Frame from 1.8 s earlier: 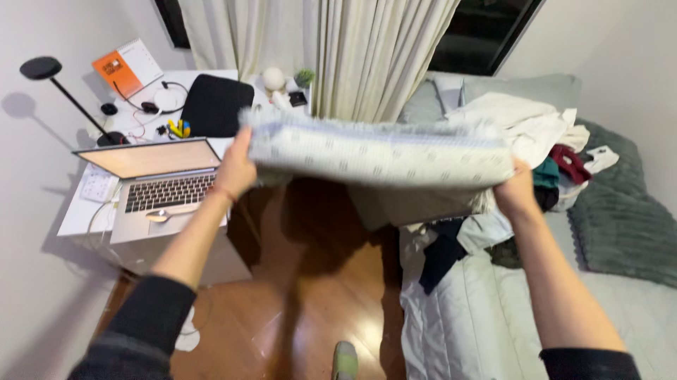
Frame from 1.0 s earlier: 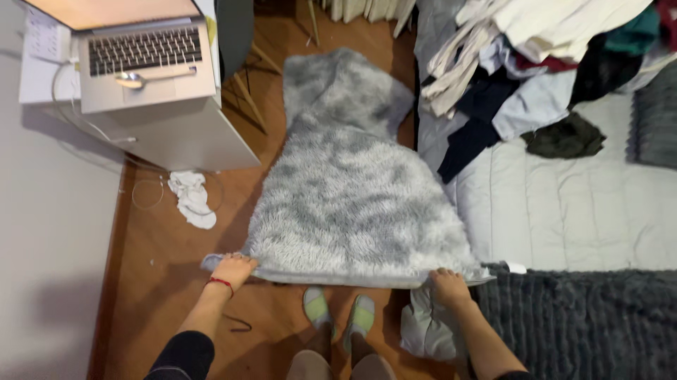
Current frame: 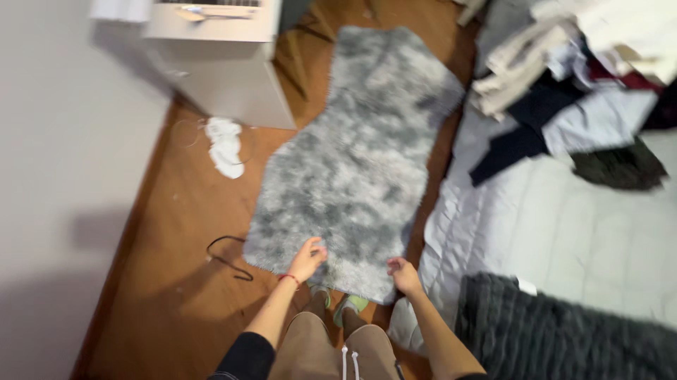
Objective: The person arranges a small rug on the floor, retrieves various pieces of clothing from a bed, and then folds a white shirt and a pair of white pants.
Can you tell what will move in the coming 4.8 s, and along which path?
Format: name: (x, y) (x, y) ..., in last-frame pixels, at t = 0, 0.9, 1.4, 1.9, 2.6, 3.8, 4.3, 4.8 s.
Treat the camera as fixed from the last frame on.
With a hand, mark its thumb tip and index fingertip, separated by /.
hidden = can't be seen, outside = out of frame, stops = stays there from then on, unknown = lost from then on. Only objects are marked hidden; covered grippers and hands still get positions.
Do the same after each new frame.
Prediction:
left hand: (325, 251)/(321, 238) (217, 290)/(214, 274) (224, 278)/(226, 260) (252, 261)/(255, 246) (212, 211)/(210, 201) (228, 127)/(235, 123) (340, 95)/(343, 94) (357, 93)/(358, 91)
right hand: (390, 264)/(384, 256) (296, 301)/(292, 290) (302, 311)/(299, 305) (302, 289)/(301, 284) (237, 183)/(236, 180) (243, 145)/(243, 144) (356, 106)/(356, 106) (401, 104)/(398, 104)

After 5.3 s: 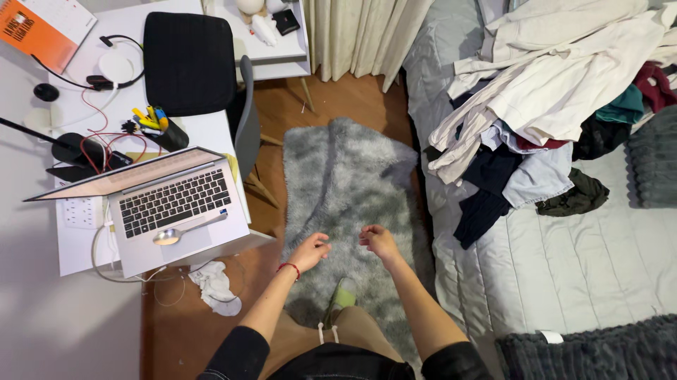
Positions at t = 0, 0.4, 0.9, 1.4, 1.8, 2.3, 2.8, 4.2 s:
left hand: (329, 247)/(327, 238) (292, 258)/(292, 240) (261, 276)/(270, 261) (312, 288)/(320, 272) (375, 261)/(378, 248) (401, 266)/(404, 259) (423, 261)/(421, 250) (443, 133)/(440, 128)
right hand: (366, 233)/(363, 232) (313, 243)/(311, 240) (297, 274)/(295, 269) (348, 277)/(346, 271) (418, 266)/(413, 261) (435, 266)/(431, 261) (467, 266)/(463, 260) (492, 124)/(487, 121)

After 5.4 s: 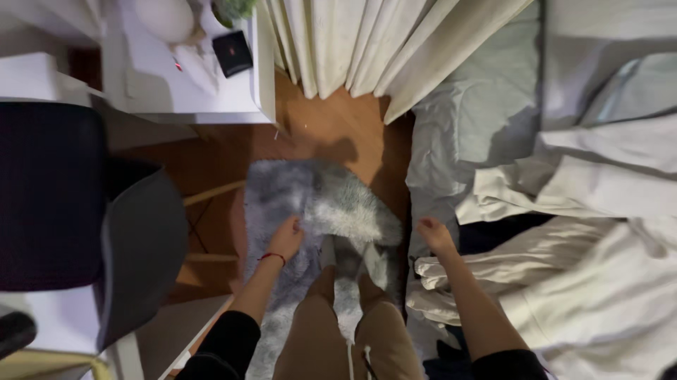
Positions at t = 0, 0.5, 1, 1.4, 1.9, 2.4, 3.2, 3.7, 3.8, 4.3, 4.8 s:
gray shaggy rug: (312, 274) (312, 274) (324, 272) (325, 260) (329, 272) (308, 272) stops
left hand: (302, 231)/(299, 220) (301, 204)/(289, 195) (324, 200)/(322, 202) (307, 200)/(299, 187) (310, 212)/(303, 204) (338, 222)/(334, 218) (300, 288)/(292, 276) outside outside outside outside
right hand: (419, 225)/(421, 221) (386, 209)/(390, 209) (381, 200)/(386, 201) (397, 185)/(403, 193) (404, 212)/(416, 209) (366, 221)/(371, 212) (313, 274)/(307, 261) outside outside outside outside

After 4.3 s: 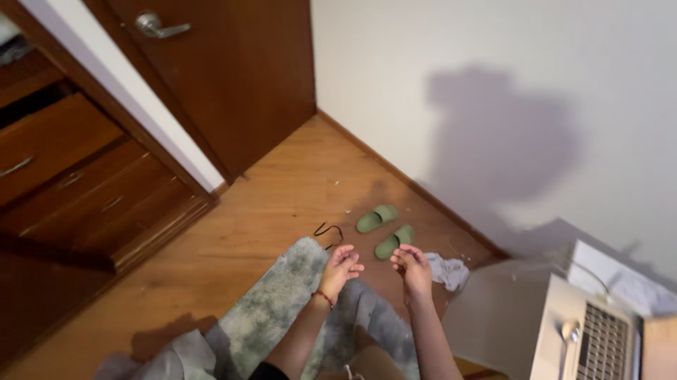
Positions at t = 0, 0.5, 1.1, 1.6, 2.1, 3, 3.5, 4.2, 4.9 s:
left hand: (352, 255)/(351, 247) (309, 167)/(312, 164) (197, 133)/(197, 130) (105, 173)/(102, 172) (125, 224)/(123, 234) (150, 326)/(150, 336) (147, 342)/(149, 351) (188, 311)/(188, 318) (281, 275)/(287, 289)
right hand: (402, 254)/(401, 247) (342, 155)/(337, 156) (215, 109)/(214, 116) (112, 144)/(112, 153) (105, 217)/(109, 227) (98, 352)/(108, 355) (100, 370)/(110, 371) (140, 348)/(149, 348) (246, 318)/(250, 336)

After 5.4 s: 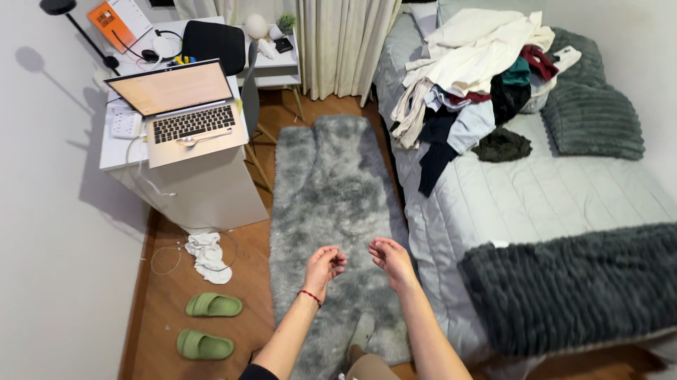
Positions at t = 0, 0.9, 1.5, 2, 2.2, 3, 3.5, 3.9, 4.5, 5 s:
gray shaggy rug: (336, 227) (336, 227) (336, 227) (336, 227) (336, 227) (329, 103) (332, 125) (332, 120) (349, 36) (349, 36)
left hand: (332, 249)/(337, 248) (339, 148)/(339, 147) (339, 102)/(334, 100) (334, 106)/(327, 105) (332, 99)/(328, 96) (297, 140)/(288, 128) (314, 155)/(306, 157) (327, 152)/(324, 149) (352, 102)/(350, 105) (342, 1)/(339, 2)
right hand: (380, 243)/(375, 240) (390, 120)/(388, 120) (392, 85)/(391, 87) (378, 77)/(378, 80) (373, 81)/(374, 81) (372, 133)/(378, 129) (378, 138)/(381, 141) (372, 138)/(377, 136) (366, 101)/(365, 102) (344, 0)/(341, 4)

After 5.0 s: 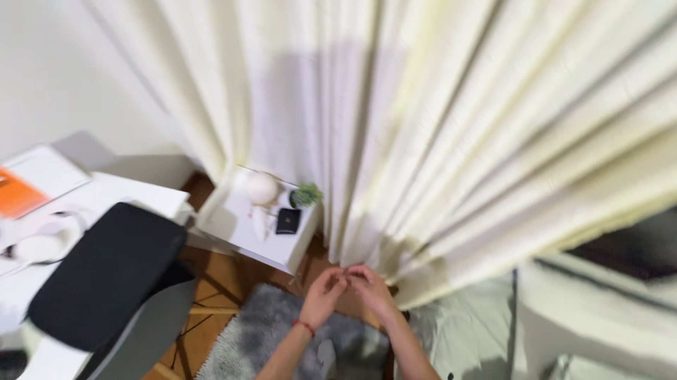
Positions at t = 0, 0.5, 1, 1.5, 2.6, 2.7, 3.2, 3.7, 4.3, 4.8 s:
gray shaggy rug: (286, 343) (286, 343) (286, 343) (286, 343) (286, 343) (286, 343) (286, 343) (286, 343) outside outside
left hand: (343, 282)/(343, 272) (245, 209)/(246, 203) (177, 228)/(175, 226) (215, 260)/(213, 261) (270, 330)/(267, 331) (285, 339)/(282, 341) (352, 340)/(353, 343) (381, 334)/(393, 326) (401, 325)/(405, 319) (403, 321)/(405, 318)
right hand: (351, 277)/(349, 271) (247, 202)/(243, 198) (173, 193)/(168, 197) (178, 255)/(174, 263) (250, 320)/(247, 323) (263, 323)/(261, 327) (311, 302)/(312, 302) (305, 280)/(307, 280) (320, 289)/(317, 288) (309, 284)/(311, 283)

